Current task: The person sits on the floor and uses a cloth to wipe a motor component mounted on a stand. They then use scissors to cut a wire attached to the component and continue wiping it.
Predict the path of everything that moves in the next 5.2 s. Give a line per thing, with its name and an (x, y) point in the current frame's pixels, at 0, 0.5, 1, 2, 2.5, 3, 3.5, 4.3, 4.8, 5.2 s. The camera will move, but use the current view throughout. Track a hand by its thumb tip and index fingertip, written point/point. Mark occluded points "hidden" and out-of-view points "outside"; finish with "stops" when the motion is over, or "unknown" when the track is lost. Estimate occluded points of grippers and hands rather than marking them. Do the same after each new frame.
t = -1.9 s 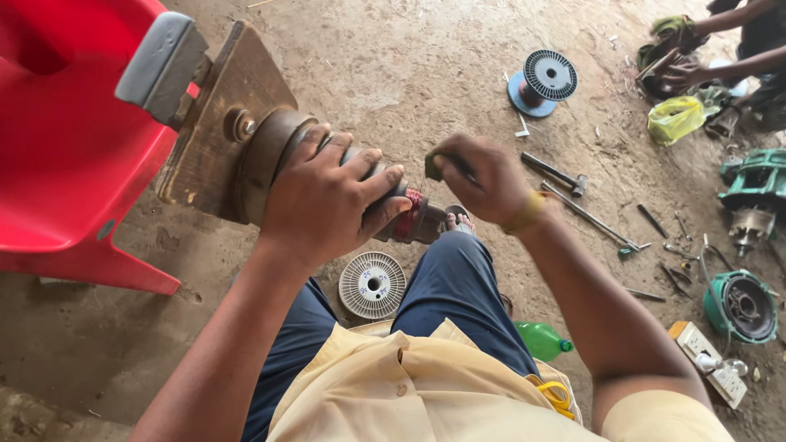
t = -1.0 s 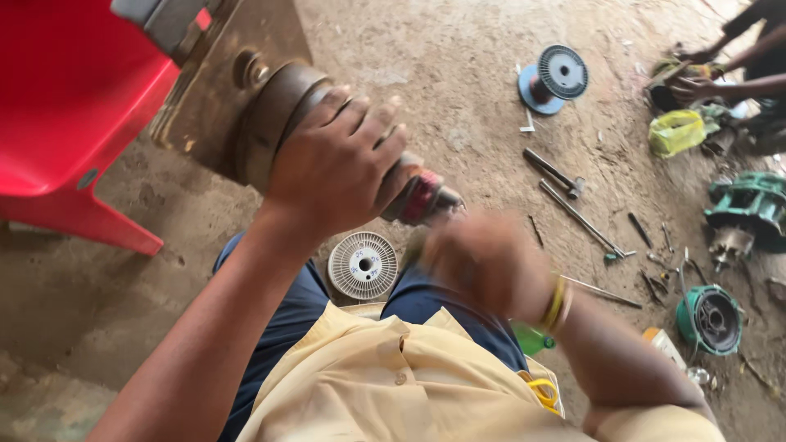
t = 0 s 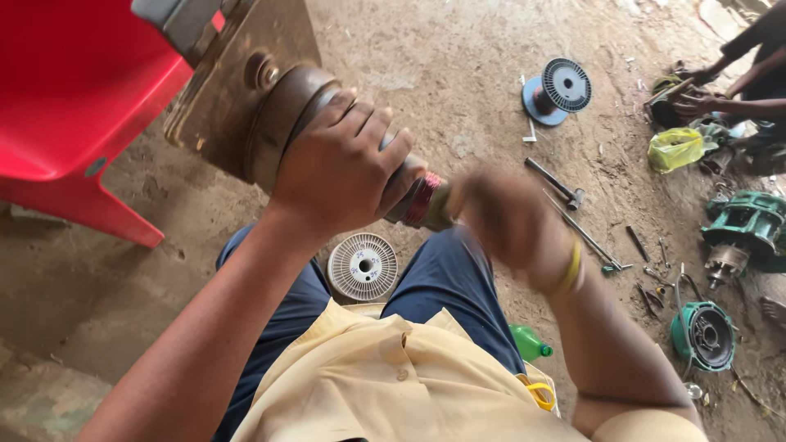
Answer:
small dark green cloth: (445, 203) (447, 198) (456, 174) (460, 157) (455, 159) (459, 164) (472, 155) (383, 311) (386, 307) (382, 278)
left hand: (416, 170)/(403, 136) (413, 168)/(394, 139) (412, 168)/(395, 141) (411, 177)/(391, 148) (410, 173)/(391, 147) (412, 166)/(394, 136) (417, 166)/(402, 138) (414, 160)/(395, 133) stops
right hand: (462, 210)/(455, 205) (467, 202)/(465, 204) (471, 188)/(464, 191) (482, 168)/(477, 167) (473, 163)/(465, 164) (479, 170)/(473, 170) (488, 158)/(482, 159) (400, 315)/(396, 310) (415, 317)/(404, 307) (378, 286)/(376, 280)

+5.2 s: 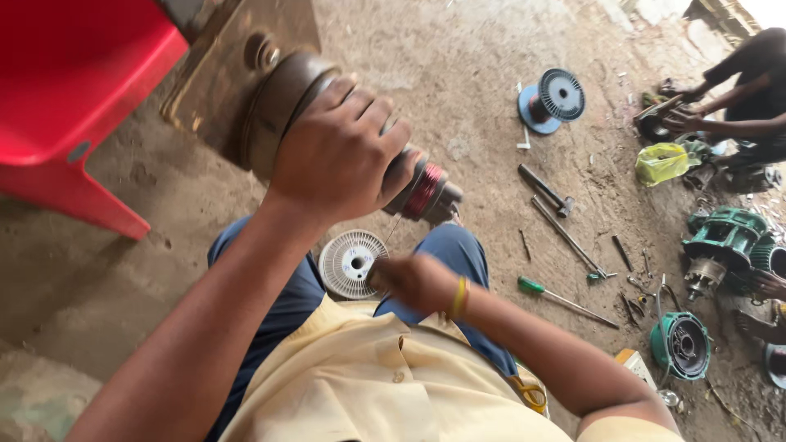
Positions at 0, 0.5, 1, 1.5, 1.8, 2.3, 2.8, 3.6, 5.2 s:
small dark green cloth: (377, 275) (375, 277) (372, 281) (371, 279) (454, 151) (448, 162) (449, 155) (380, 303) (377, 304)
left hand: (411, 157)/(393, 134) (412, 158)/(394, 133) (418, 156)/(403, 130) (422, 156)/(405, 129) (424, 162)/(412, 134) (422, 159)/(411, 129) (424, 182)/(424, 138) (427, 175)/(419, 127) (425, 165)/(414, 121)
right hand: (372, 282)/(370, 277) (379, 281)/(378, 280) (380, 285)/(376, 282) (379, 281)/(375, 276) (452, 148)/(448, 150) (441, 176)/(437, 158) (444, 161)/(446, 161) (393, 309)/(387, 301) (401, 288)/(391, 288)

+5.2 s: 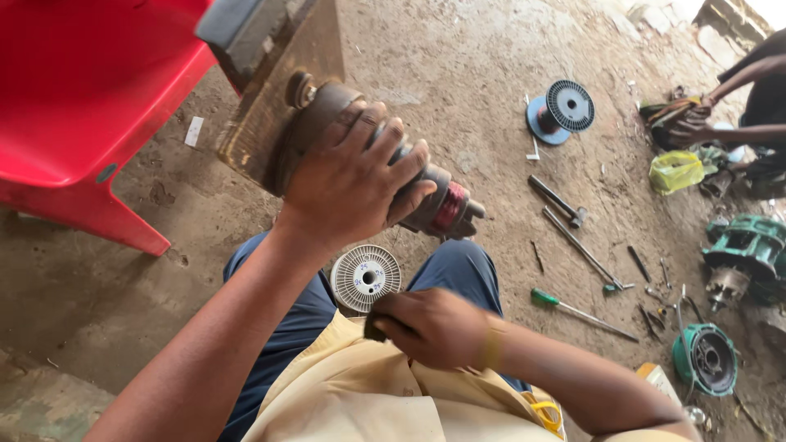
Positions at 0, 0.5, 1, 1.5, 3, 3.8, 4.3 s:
small dark green cloth: (378, 322) (373, 299) (390, 258) hidden (491, 165) (391, 253) hidden
right hand: (403, 305)/(392, 305) (384, 297)/(379, 293) (387, 258)/(384, 249) (409, 212)/(401, 209) (496, 181)/(485, 184) (393, 257)/(377, 252) (404, 220)/(398, 217)

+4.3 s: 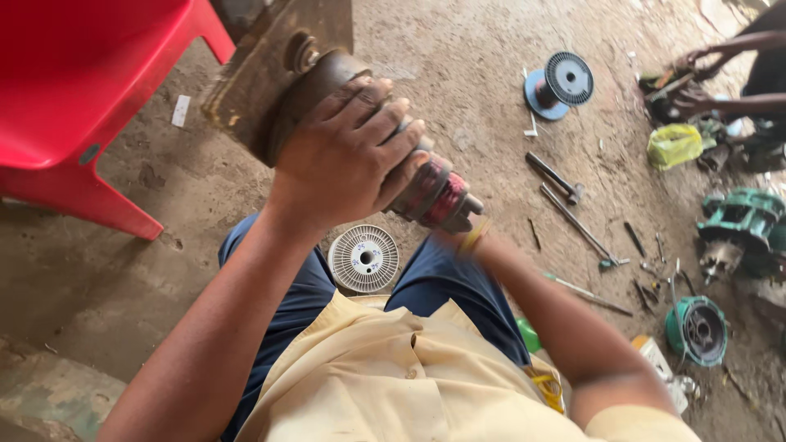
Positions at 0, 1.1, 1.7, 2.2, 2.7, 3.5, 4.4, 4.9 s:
small dark green cloth: hidden (393, 237) (370, 265) (379, 251) (391, 224) (430, 198) (368, 277) (376, 261)
right hand: (405, 207)/(399, 203) (384, 238)/(372, 235) (373, 272)/(374, 269) (376, 253)/(370, 256) (378, 227)/(371, 221) (459, 207)/(459, 203) (379, 277)/(372, 273) (386, 256)/(378, 249)

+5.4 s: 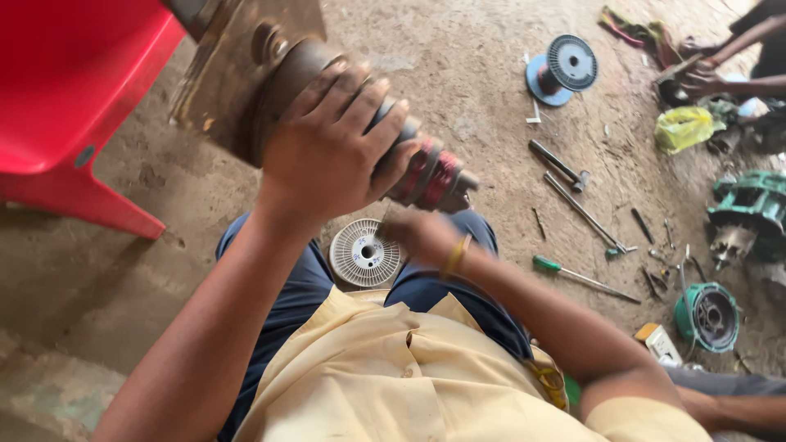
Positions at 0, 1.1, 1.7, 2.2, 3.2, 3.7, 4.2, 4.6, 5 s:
small dark green cloth: (386, 231) (387, 229) (370, 272) (373, 266) (384, 248) (393, 226) (424, 192) (450, 162) (382, 275)
right hand: (389, 229)/(380, 224) (384, 227)/(381, 221) (383, 270)/(374, 264) (382, 261)/(379, 254) (390, 257)/(377, 251) (379, 230)/(380, 224) (400, 193)/(388, 184) (468, 177)/(463, 176) (406, 277)/(404, 270)

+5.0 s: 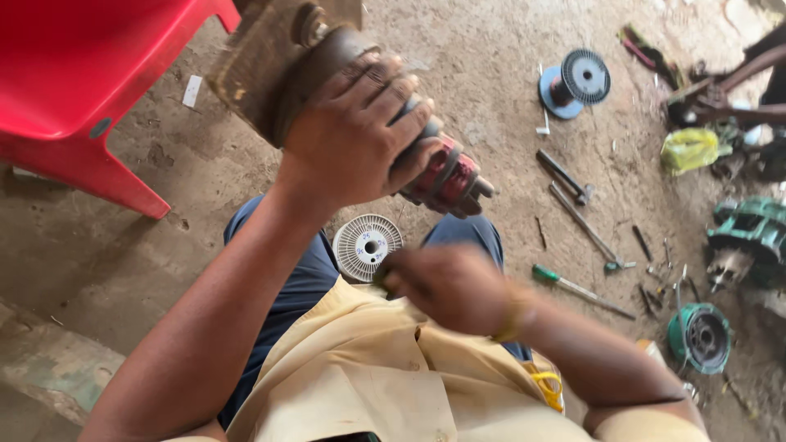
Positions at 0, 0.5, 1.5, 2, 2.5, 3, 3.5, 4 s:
small dark green cloth: (386, 274) (373, 285) (378, 260) (389, 236) (402, 215) (426, 177) (449, 140) (446, 133)
left hand: (430, 143)/(422, 105) (425, 144)/(416, 106) (418, 147)/(406, 107) (425, 143)/(412, 101) (428, 148)/(416, 107) stops
right hand: (409, 277)/(407, 270) (395, 278)/(389, 272) (385, 258)/(378, 255) (388, 223)/(380, 215) (396, 208)/(389, 191) (417, 190)/(413, 174) (445, 150)/(437, 146) (454, 143)/(451, 138)

